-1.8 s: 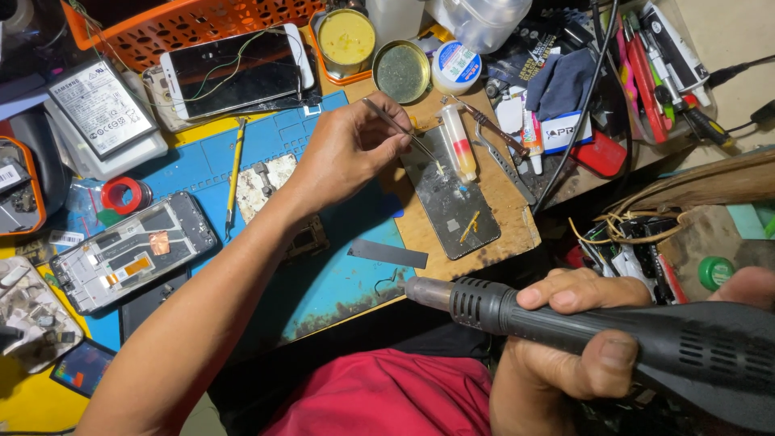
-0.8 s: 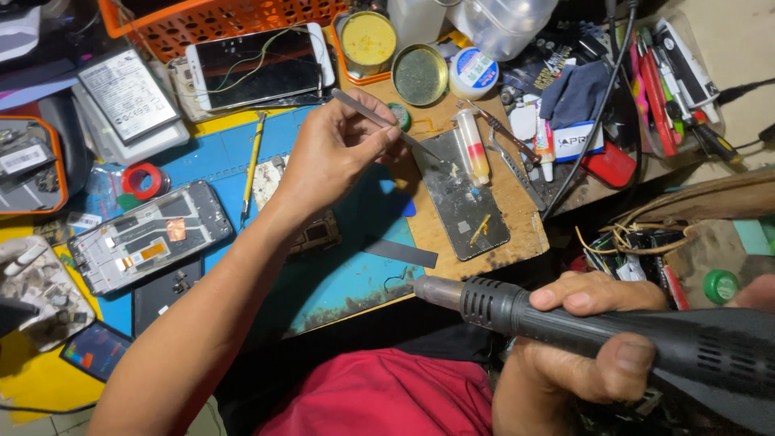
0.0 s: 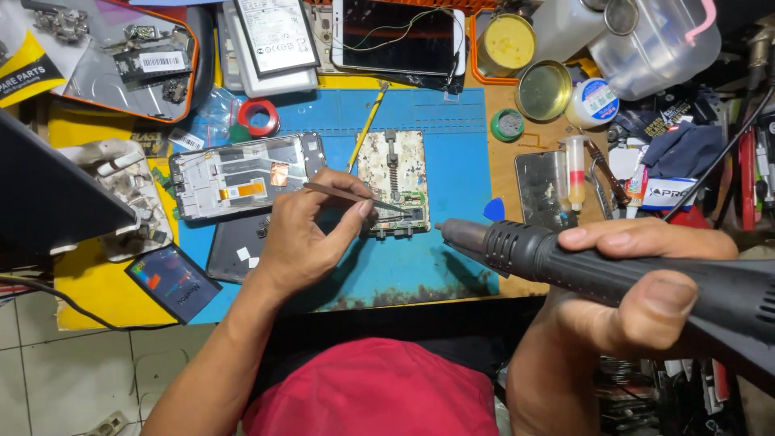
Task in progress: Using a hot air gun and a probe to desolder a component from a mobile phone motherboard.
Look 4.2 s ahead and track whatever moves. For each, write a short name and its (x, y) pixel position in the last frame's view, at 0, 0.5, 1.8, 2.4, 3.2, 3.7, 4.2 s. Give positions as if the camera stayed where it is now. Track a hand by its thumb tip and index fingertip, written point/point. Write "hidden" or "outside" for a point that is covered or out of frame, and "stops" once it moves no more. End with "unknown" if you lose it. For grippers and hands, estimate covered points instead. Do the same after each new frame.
black hot air gun: (630, 279) (623, 268) (622, 248) (628, 260) (633, 265) (625, 262) (620, 255)
metal tweezers: (356, 199) (359, 204) (362, 210) (373, 206) (380, 207) (372, 207) (365, 205)
left hand: (366, 201)/(368, 200) (366, 209)/(369, 206) (369, 216)/(373, 212) (381, 213)/(382, 206) (387, 217)/(389, 209) (375, 218)/(377, 209) (370, 214)/(372, 206)
right hand: (673, 274)/(628, 250) (617, 249)/(591, 237) (590, 224)/(572, 225) (600, 236)/(586, 231) (598, 240)/(576, 231) (588, 238)/(569, 230) (595, 231)/(583, 226)

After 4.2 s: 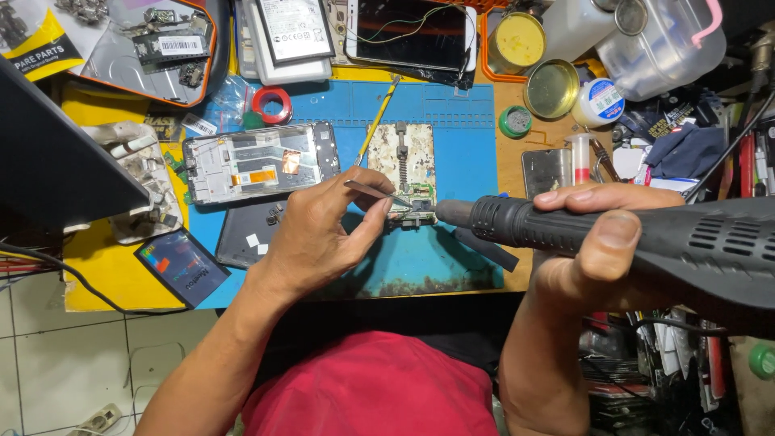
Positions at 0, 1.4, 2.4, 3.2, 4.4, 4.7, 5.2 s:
black hot air gun: (636, 239) (654, 243) (643, 232) (627, 232) (604, 240) stops
metal tweezers: (378, 194) (342, 237) (348, 235) stops
left hand: (385, 201)/(388, 192) (328, 231)/(305, 224) (393, 154)/(399, 156) (396, 160)/(399, 159) stops
right hand: (614, 214)/(597, 213) (647, 219)/(617, 214) (620, 206)/(598, 209) (602, 209)/(588, 209) (603, 220)/(591, 214) (602, 221)/(590, 214) (594, 217)/(581, 209)

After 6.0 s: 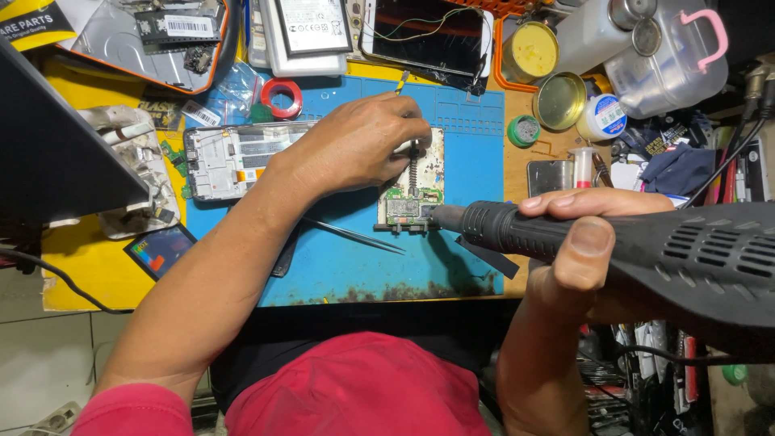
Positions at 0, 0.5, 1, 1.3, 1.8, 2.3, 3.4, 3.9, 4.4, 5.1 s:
black hot air gun: (630, 246) (633, 248) (652, 252) (652, 253) (637, 245) (633, 241) (626, 240) (624, 237) (624, 233) (621, 228)
right hand: (588, 212)/(578, 211) (583, 212)/(571, 211) (594, 215)/(582, 211) (599, 215)/(582, 213) (588, 208)/(576, 205) (581, 202)/(570, 202) (578, 199)/(568, 202) (581, 197)/(575, 203) (582, 193)/(578, 201) (578, 189)/(580, 202)

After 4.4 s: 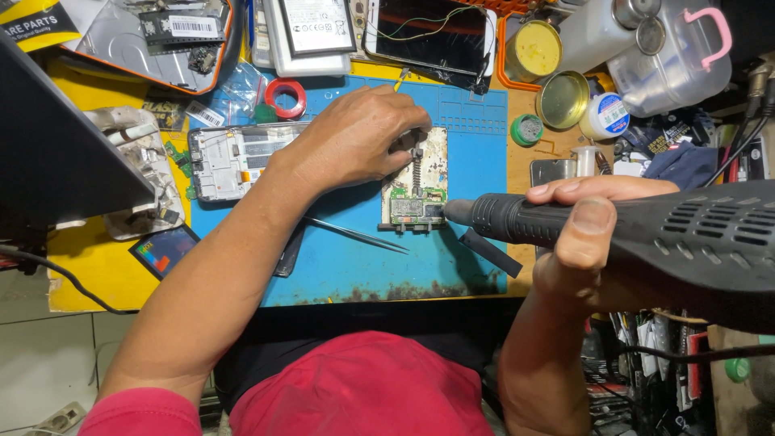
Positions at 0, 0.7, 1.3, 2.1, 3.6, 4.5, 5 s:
black hot air gun: (632, 233) (629, 228) (625, 226) stops
right hand: (591, 193)/(585, 201) (586, 189)/(587, 202) (582, 188)/(581, 200) (567, 184)/(565, 204) (560, 186)/(562, 203) (569, 182)/(567, 201) (571, 182)/(571, 200)

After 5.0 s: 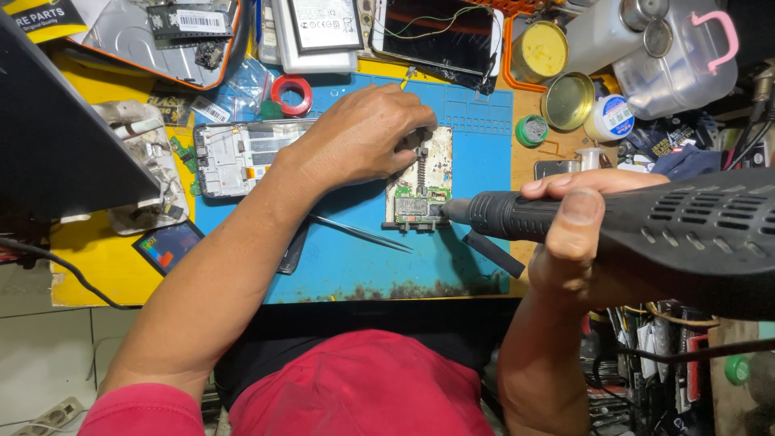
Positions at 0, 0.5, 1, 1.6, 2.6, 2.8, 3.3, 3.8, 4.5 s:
black hot air gun: (630, 224) (629, 226) (629, 226) (646, 232) (648, 232) (644, 231) stops
left hand: (406, 151)/(416, 139) (407, 151)/(418, 138) (407, 151)/(418, 138) (398, 155)/(405, 137) (403, 214)/(392, 184) (403, 213)/(393, 185) (405, 193)/(394, 182) (406, 148)/(413, 137) (405, 151)/(413, 137)

